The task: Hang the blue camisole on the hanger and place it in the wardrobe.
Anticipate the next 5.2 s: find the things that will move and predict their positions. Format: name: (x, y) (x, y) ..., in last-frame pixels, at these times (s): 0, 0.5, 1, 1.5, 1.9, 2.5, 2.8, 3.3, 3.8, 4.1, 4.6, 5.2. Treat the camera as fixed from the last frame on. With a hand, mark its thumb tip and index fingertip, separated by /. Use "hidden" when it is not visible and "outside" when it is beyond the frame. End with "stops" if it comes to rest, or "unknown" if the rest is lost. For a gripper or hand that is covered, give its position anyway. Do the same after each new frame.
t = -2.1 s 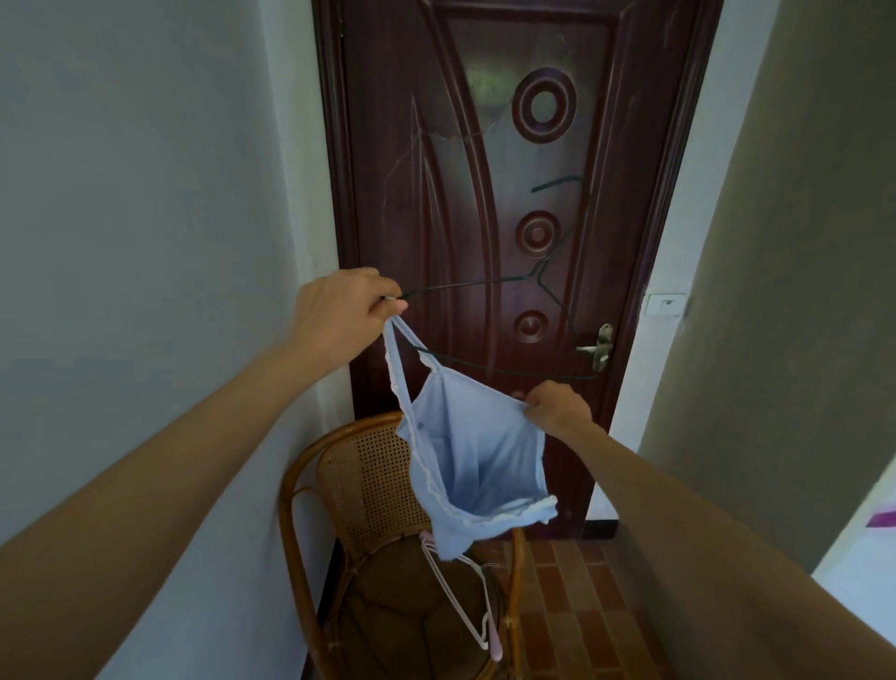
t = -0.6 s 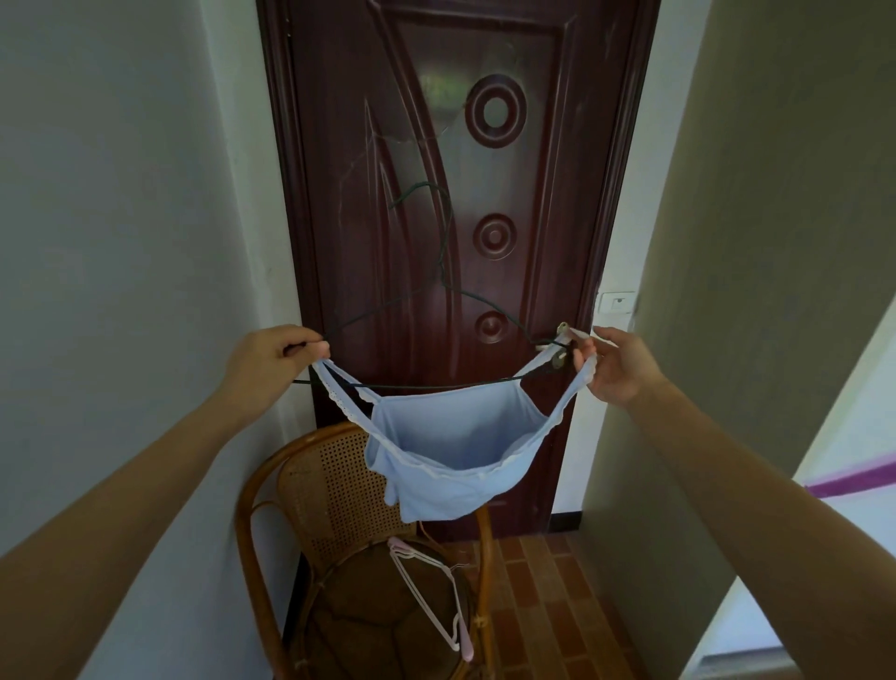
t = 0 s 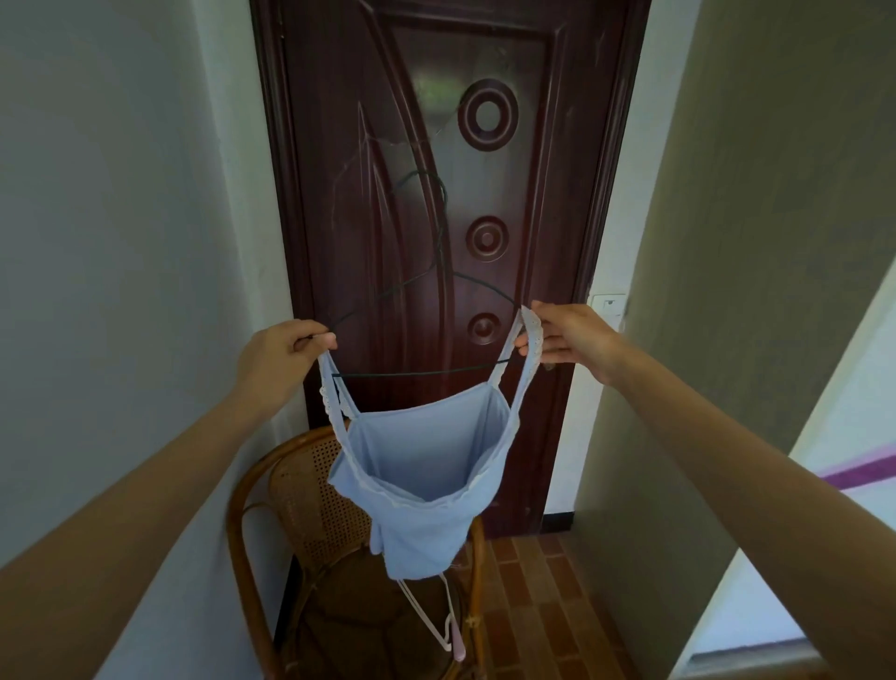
light blue camisole: (423, 477) (419, 446) (430, 498) (466, 471) (566, 480) (891, 529) outside outside outside outside outside outside
dark wire hanger: (437, 311) (435, 295) (454, 322) (500, 328) (613, 324) outside outside outside outside outside outside outside
left hand: (330, 336)/(338, 345) (323, 323)/(338, 333) (346, 338)/(345, 343) (397, 336)/(407, 337) (504, 341)/(507, 332) (810, 350)/(813, 341) outside outside outside outside outside outside
right hand: (531, 303)/(518, 328) (531, 324)/(545, 291) (544, 340)/(546, 353) (600, 344)/(602, 361) (737, 352)/(735, 370) outside outside outside outside outside outside outside

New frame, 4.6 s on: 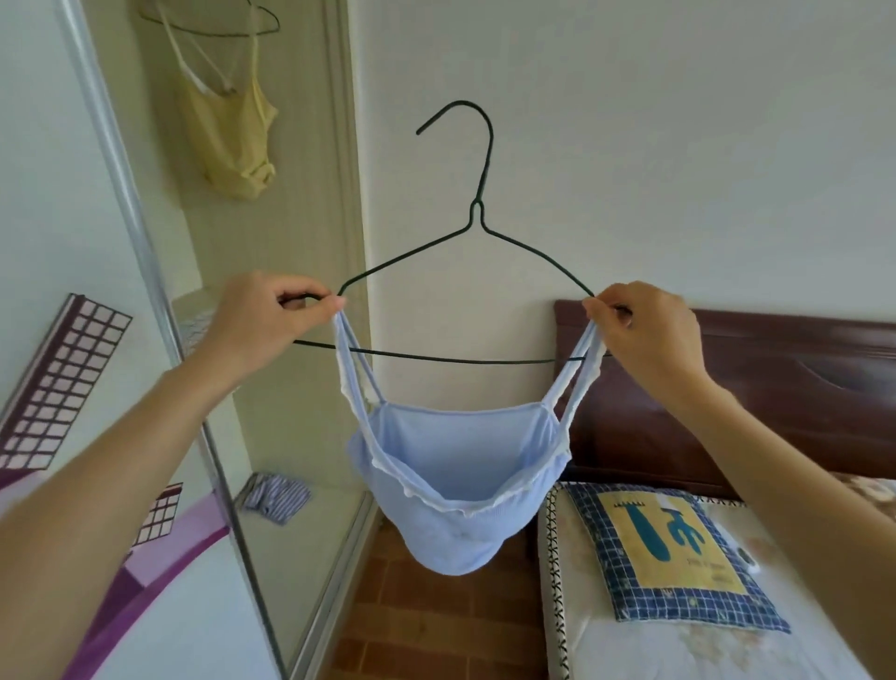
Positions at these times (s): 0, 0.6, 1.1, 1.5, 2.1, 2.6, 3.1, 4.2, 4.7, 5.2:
light blue camisole: (459, 484) (410, 336) (374, 293) (375, 243) (331, 207) (279, 177) (285, 162) (288, 123) (266, 109) (260, 116)
dark wire hanger: (473, 278) (407, 212) (367, 196) (352, 163) (295, 125) (233, 83) (249, 76) (256, 17) outside (227, 4)
left hand: (347, 300)/(342, 304) (330, 223)/(325, 229) (301, 205)/(293, 211) (278, 178)/(274, 184) (208, 129)/(204, 137) (122, 75)/(116, 83) (223, 71)/(228, 90) (249, 30)/(260, 38) (231, 13)/(243, 19) (229, 11)/(232, 22)
right hand: (591, 298)/(591, 315) (485, 224)/(492, 239) (426, 208)/(431, 220) (389, 173)/(396, 185) (316, 136)/(327, 151) (266, 93)/(279, 104) (256, 84)/(257, 81) (243, 11)/(232, 17) outside/(217, 0) (228, 3)/(218, 7)

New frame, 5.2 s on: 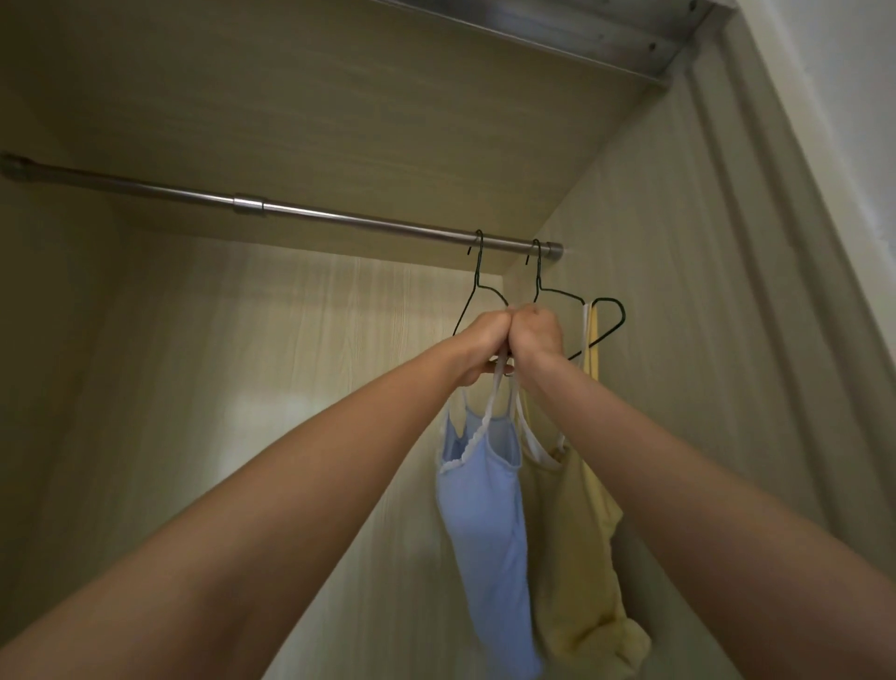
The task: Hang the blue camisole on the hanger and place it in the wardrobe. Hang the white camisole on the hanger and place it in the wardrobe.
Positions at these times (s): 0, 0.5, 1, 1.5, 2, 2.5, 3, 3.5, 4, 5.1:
light blue camisole: (484, 526) (517, 532) (537, 543) (584, 649) (584, 649) hidden hidden hidden hidden hidden
dark wire hanger: (479, 304) (513, 310) (521, 312) (544, 343) (544, 343) hidden hidden hidden hidden hidden
left hand: (513, 317)/(532, 333) (548, 313)/(569, 330) (539, 338)/(547, 341) (450, 525)/(472, 531) outside unknown
right hand: (520, 308)/(501, 319) (558, 313)/(539, 332) (558, 328)/(549, 337) (586, 516)/(561, 514) outside unknown

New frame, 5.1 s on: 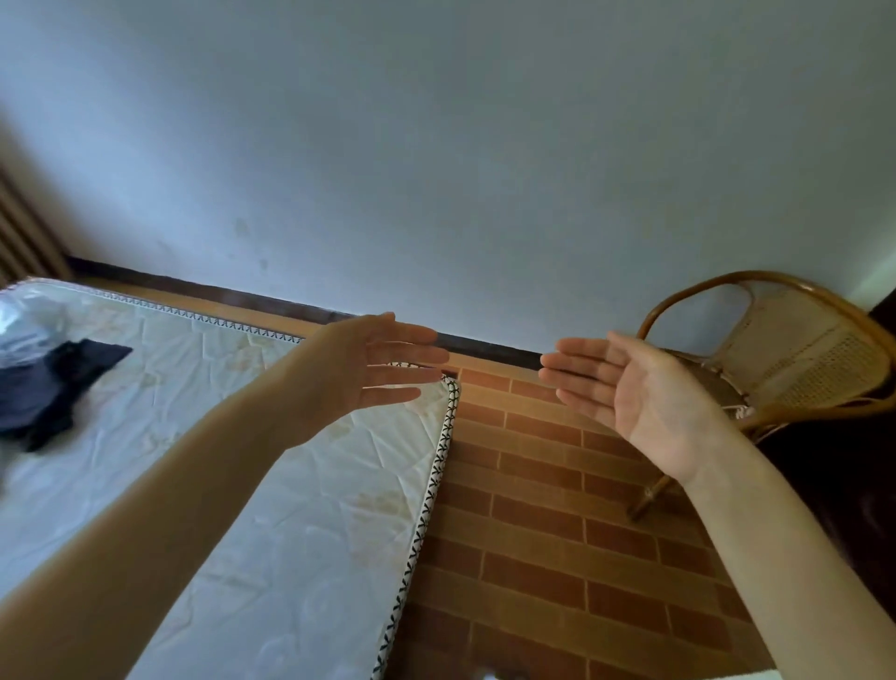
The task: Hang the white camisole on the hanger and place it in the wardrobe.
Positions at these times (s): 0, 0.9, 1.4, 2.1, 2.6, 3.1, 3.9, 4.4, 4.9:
left hand: (396, 320)/(436, 341) (535, 181)/(553, 196) (505, 140)/(521, 151) (398, 113)/(409, 121) (337, 75)/(339, 88) (237, 75)/(244, 84) (92, 43)/(100, 58) (19, 40)/(32, 51) outside
right hand: (605, 332)/(553, 348) (645, 190)/(620, 199) (588, 145)/(569, 155) (452, 113)/(442, 121) (371, 77)/(365, 86) (267, 59)/(264, 71) (124, 35)/(121, 48) (54, 26)/(51, 37) outside

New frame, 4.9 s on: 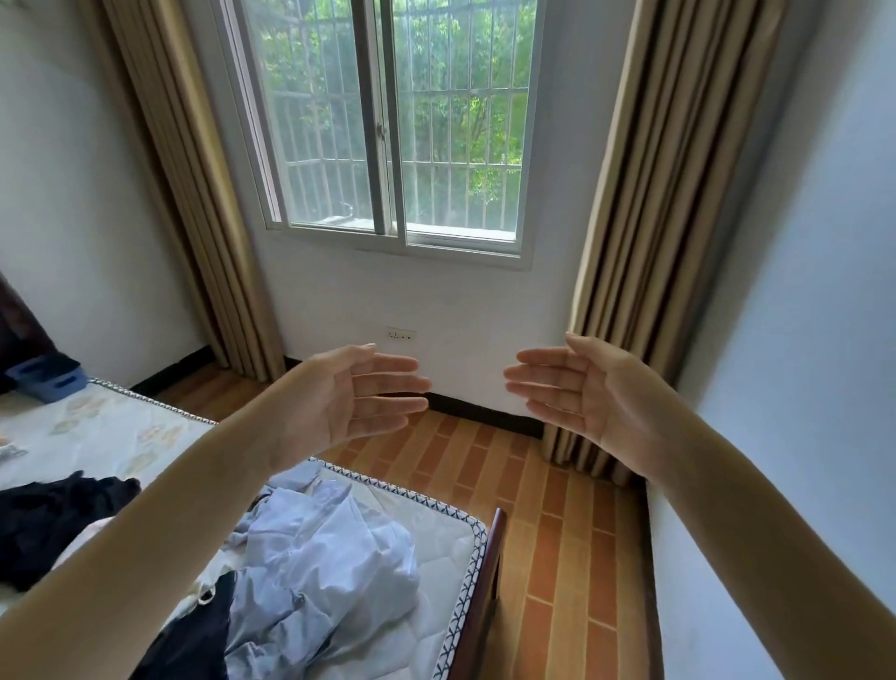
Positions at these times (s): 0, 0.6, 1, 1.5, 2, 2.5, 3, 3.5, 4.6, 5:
left hand: (379, 353)/(420, 371) (432, 291)/(457, 305) (506, 244)/(523, 256) (522, 225)/(534, 238) (479, 203)/(490, 213) (398, 226)/(408, 233) (345, 236)/(350, 245) (315, 262)/(319, 269) (171, 332)/(170, 340) (153, 394)/(153, 398)
right hand: (561, 343)/(513, 362) (554, 270)/(522, 288) (604, 226)/(579, 240) (611, 220)/(592, 231) (546, 199)/(532, 209) (445, 208)/(438, 219) (367, 209)/(364, 220) (315, 235)/(319, 246) (126, 298)/(143, 311) (83, 367)/(105, 381)

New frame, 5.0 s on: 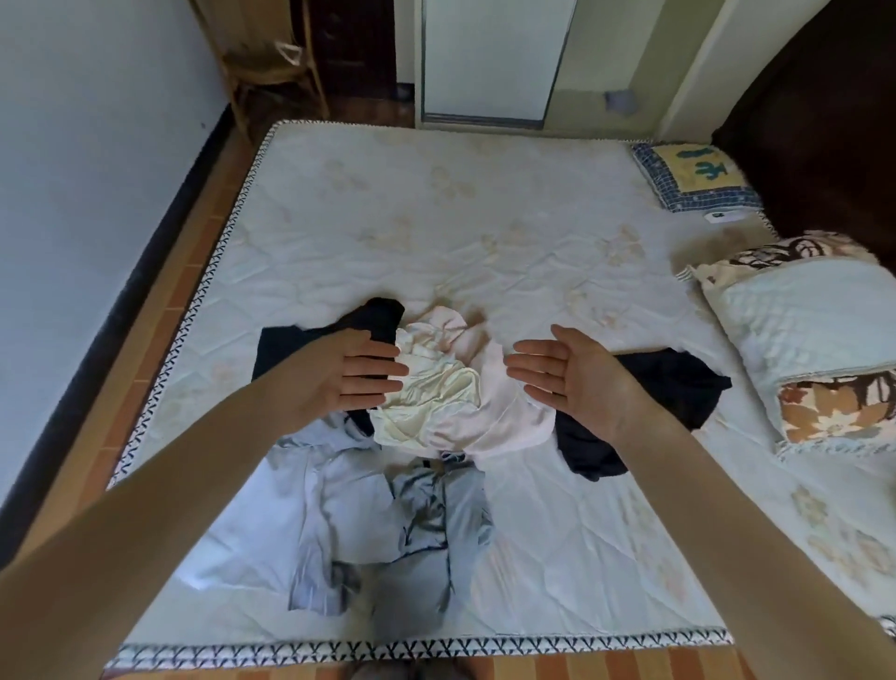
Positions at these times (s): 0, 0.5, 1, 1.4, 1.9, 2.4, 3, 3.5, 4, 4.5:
cream-white lace camisole: (427, 395) (427, 395) (427, 393) (425, 394) (425, 392) (407, 338) (347, 352) (169, 428) outside outside
left hand: (371, 337)/(400, 357) (397, 364)/(405, 369) (384, 417)/(407, 403) (385, 412)/(390, 414) (362, 388)/(361, 385) (349, 275)/(343, 313) (111, 207)/(163, 219) outside unknown
right hand: (547, 330)/(510, 348) (457, 357)/(445, 365) (448, 397)/(438, 381) (452, 393)/(453, 386) (458, 366)/(469, 372) (450, 277)/(455, 286) (395, 149)/(380, 160) outside unknown

